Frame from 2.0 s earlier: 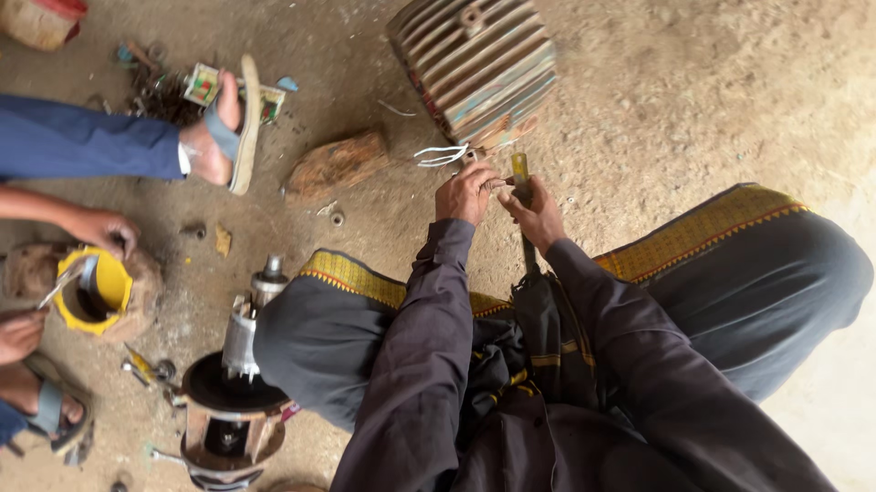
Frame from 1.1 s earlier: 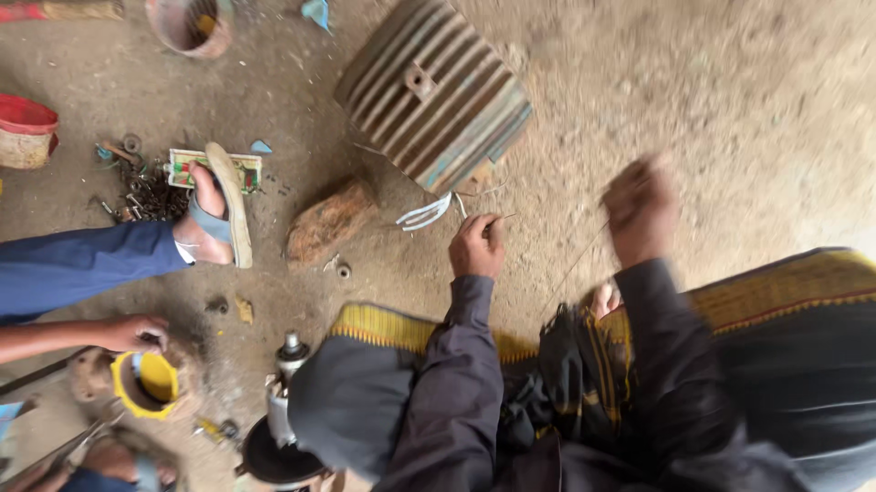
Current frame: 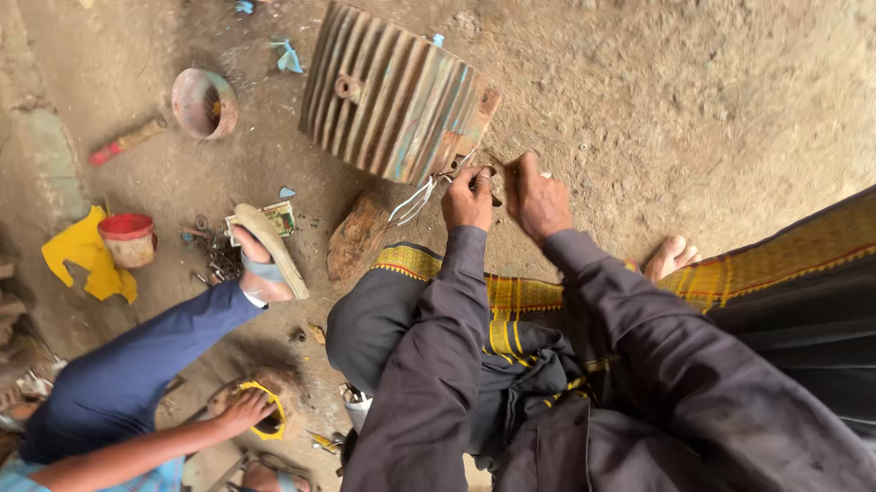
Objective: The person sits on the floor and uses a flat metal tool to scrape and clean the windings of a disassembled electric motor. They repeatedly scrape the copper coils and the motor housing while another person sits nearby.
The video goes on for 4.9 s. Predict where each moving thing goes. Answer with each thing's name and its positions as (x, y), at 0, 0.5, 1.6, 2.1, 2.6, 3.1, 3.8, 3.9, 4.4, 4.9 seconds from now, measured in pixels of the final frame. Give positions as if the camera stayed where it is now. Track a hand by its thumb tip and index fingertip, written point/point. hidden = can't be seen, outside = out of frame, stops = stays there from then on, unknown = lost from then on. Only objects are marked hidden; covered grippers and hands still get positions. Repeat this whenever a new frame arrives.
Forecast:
hacksaw blade with yellow end: hidden hidden (554, 176) (544, 176) (523, 183) (542, 180) (548, 216) (551, 214) (595, 144) (620, 125)
finned electric motor housing: (394, 96) (394, 96) (394, 96) (394, 96) (394, 96) (394, 96) (394, 96) (394, 96) (429, 81) (418, 95)
white motor lead wires: (416, 200) (437, 183) (438, 190) (431, 190) (431, 194) (428, 194) (416, 199) (414, 201) (417, 211) (417, 211)
left hand: (486, 171)/(482, 169) (493, 170)/(490, 167) (495, 176)/(492, 175) (494, 174)/(493, 170) (497, 174)/(497, 169) (496, 180)/(497, 176) (498, 184)/(496, 179) (500, 179)/(498, 179) (368, 71)/(331, 66) (344, 92)/(326, 109)
right hand: (508, 171)/(517, 173) (511, 179)/(521, 174) (542, 157)/(550, 160) (537, 165)/(544, 165) (513, 172)/(525, 172) (535, 168)/(543, 168) (543, 164)/(550, 166) (541, 161)/(549, 161) (568, 141)/(591, 142) (593, 129)/(605, 135)

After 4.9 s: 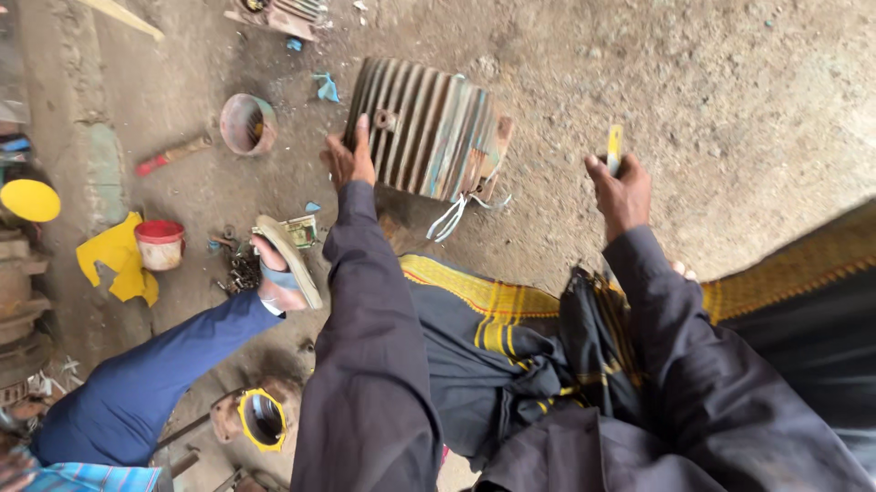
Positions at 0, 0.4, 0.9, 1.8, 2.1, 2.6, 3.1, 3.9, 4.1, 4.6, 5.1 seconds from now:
hacksaw blade with yellow end: (613, 161) (619, 180) (598, 167) (582, 186) (581, 186) (578, 185) (584, 169) (593, 178) (611, 193) (588, 162) (618, 174)
white motor lead wires: (450, 217) (450, 217) (478, 212) (470, 213) (471, 215) (475, 216) (477, 218) (478, 210) (484, 205) (490, 185) (492, 176)
white cigarette: hidden hidden hidden (608, 174) (605, 174) (601, 175) hidden hidden hidden hidden (598, 156)
left hand: (362, 125)/(342, 140) (430, 173)/(408, 155) (553, 179)/(558, 172) (549, 184)/(559, 171) (548, 182)/(558, 168) (546, 179)/(554, 168) (545, 181)/(552, 171) (545, 183)/(538, 168) (539, 185)/(540, 164) (542, 182)/(539, 169) (540, 189)/(541, 170)
right hand: (589, 164)/(600, 170) (625, 132)/(613, 131) (599, 163)/(598, 154) (577, 171)/(583, 171) (581, 171)/(589, 174) (579, 171)/(587, 168) (586, 161)/(598, 164) (557, 172)/(561, 164) (562, 180)/(572, 178) (561, 173)/(559, 157) (567, 179)/(550, 169)

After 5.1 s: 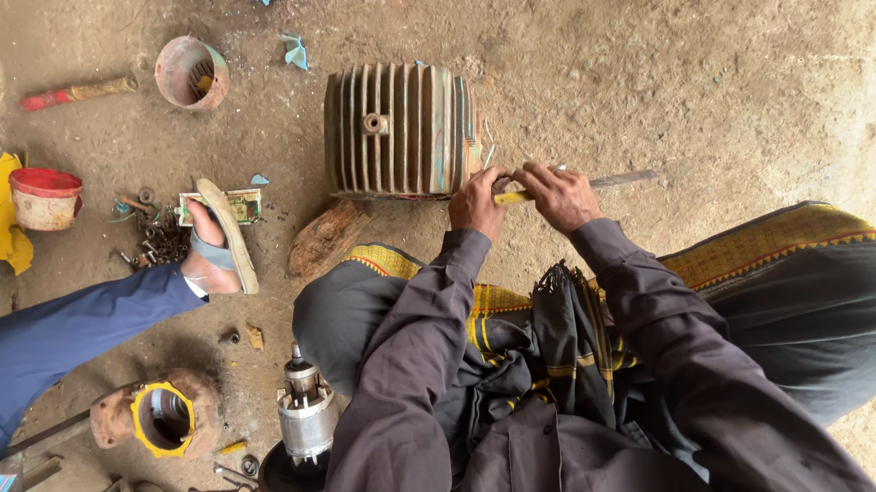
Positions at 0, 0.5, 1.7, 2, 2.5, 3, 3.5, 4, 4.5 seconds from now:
hacksaw blade with yellow end: (575, 186) (564, 208) (523, 189) (514, 179) (511, 187) (510, 190) (535, 176) (547, 198) (516, 152)
white cigarette: (560, 168) hidden (540, 176) (544, 179) (537, 184) (537, 187) (540, 176) (544, 162) (549, 143)
left hand: (501, 194)/(504, 177) (502, 182)/(510, 175) (488, 181)/(496, 174) (486, 184)/(495, 175) (484, 184)/(498, 173) (485, 185)/(495, 176) (483, 186)/(492, 176) (483, 189)/(495, 178) (487, 183)/(497, 182)
right hand: (531, 186)/(518, 174) (532, 166)/(534, 169) (516, 177)/(522, 175) (516, 179)/(522, 181) (520, 177)/(526, 174) (525, 181)/(529, 169) (527, 169)/(537, 168) (537, 158)/(547, 151) (511, 191)/(498, 151)

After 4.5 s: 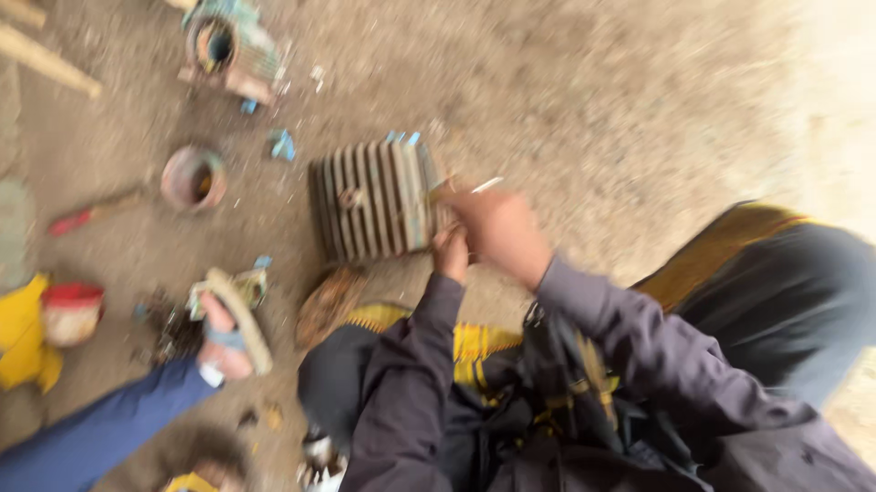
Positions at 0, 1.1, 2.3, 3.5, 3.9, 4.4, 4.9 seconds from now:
hacksaw blade with yellow end: (458, 198) outside (510, 406) (449, 473) (351, 388) (443, 380) (450, 265)
white cigarette: (486, 184) outside (392, 475) outside hidden hidden hidden
left hand: (461, 223)/(470, 221) (378, 260)/(383, 262) (457, 224)/(459, 217) (480, 213)/(482, 206) (428, 205)/(431, 199) (448, 198)/(450, 193) (439, 209)/(440, 204)
right hand: (464, 233)/(442, 201) outside outside/(374, 472) outside (342, 420)/(321, 399) (489, 441)/(476, 399) (447, 262)/(441, 226)

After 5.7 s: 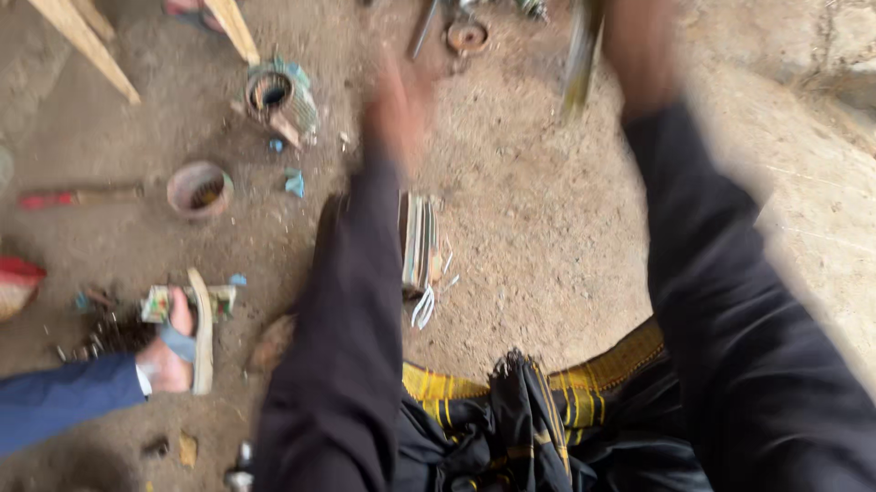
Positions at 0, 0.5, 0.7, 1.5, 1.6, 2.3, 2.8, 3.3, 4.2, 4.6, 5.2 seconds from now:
hacksaw blade with yellow end: (586, 41) (576, 149) (511, 228) (500, 285) (520, 257) (502, 260) (509, 267) (516, 274) (509, 262) (518, 280) (520, 260)
white motor lead wires: (424, 305) (443, 267) (449, 252) (450, 252) (449, 254) hidden hidden (443, 273) stops
white cigarette: hidden hidden hidden (507, 271) hidden hidden hidden (525, 264) (530, 268) (525, 269) hidden
left hand: (473, 145)/(451, 132) (471, 207)/(464, 194) (460, 269)/(451, 255) (461, 269)/(468, 270) (459, 269)/(469, 267) (465, 266)/(473, 266) (505, 245)/(508, 251) (465, 266)/(472, 266) (467, 265)/(472, 269) stops
right hand: (593, 3)/outside (563, 103)/(559, 85) (506, 213)/(504, 211) (489, 264)/(490, 263) (509, 257)/(509, 256) (501, 269)/(499, 265) (444, 258)/(446, 258) (504, 262)/(505, 264) stops

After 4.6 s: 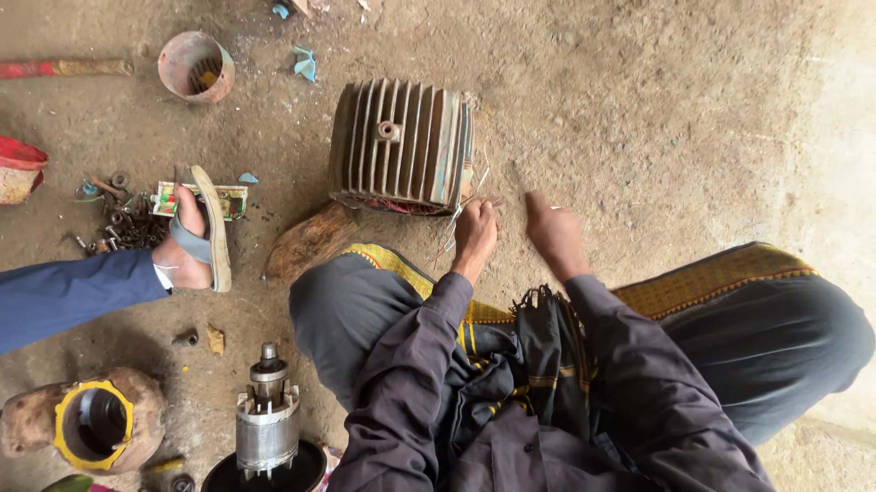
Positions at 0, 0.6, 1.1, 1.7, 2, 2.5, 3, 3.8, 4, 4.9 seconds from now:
hacksaw blade with yellow end: (545, 219) (551, 197) (546, 195) (535, 210) (552, 186) (544, 211) (547, 218) (551, 213) (538, 214) (578, 188)
white motor lead wires: (461, 208) (462, 208) (459, 211) (485, 183) (484, 181) (484, 175) (491, 177) (491, 167) (484, 177) hidden
white cigarette: (554, 208) hidden hidden (549, 204) (549, 200) (547, 192) hidden hidden hidden hidden
left hand: (487, 199)/(498, 201) (490, 200)/(499, 205) (486, 198)/(497, 201) (484, 198)/(493, 199) (482, 194)/(494, 195) (486, 211)/(485, 195) (491, 209)/(496, 195) (487, 206)/(493, 193) (480, 206)/(487, 197) (456, 291)/(457, 287)
right hand: (531, 201)/(533, 203) (532, 196)/(537, 204) (530, 196)/(533, 202) (529, 197)/(532, 201) (544, 185)/(545, 190) (513, 201)/(506, 194) (515, 211)/(508, 202) (515, 200)/(517, 198) (507, 204)/(500, 202) (480, 213)/(468, 199)

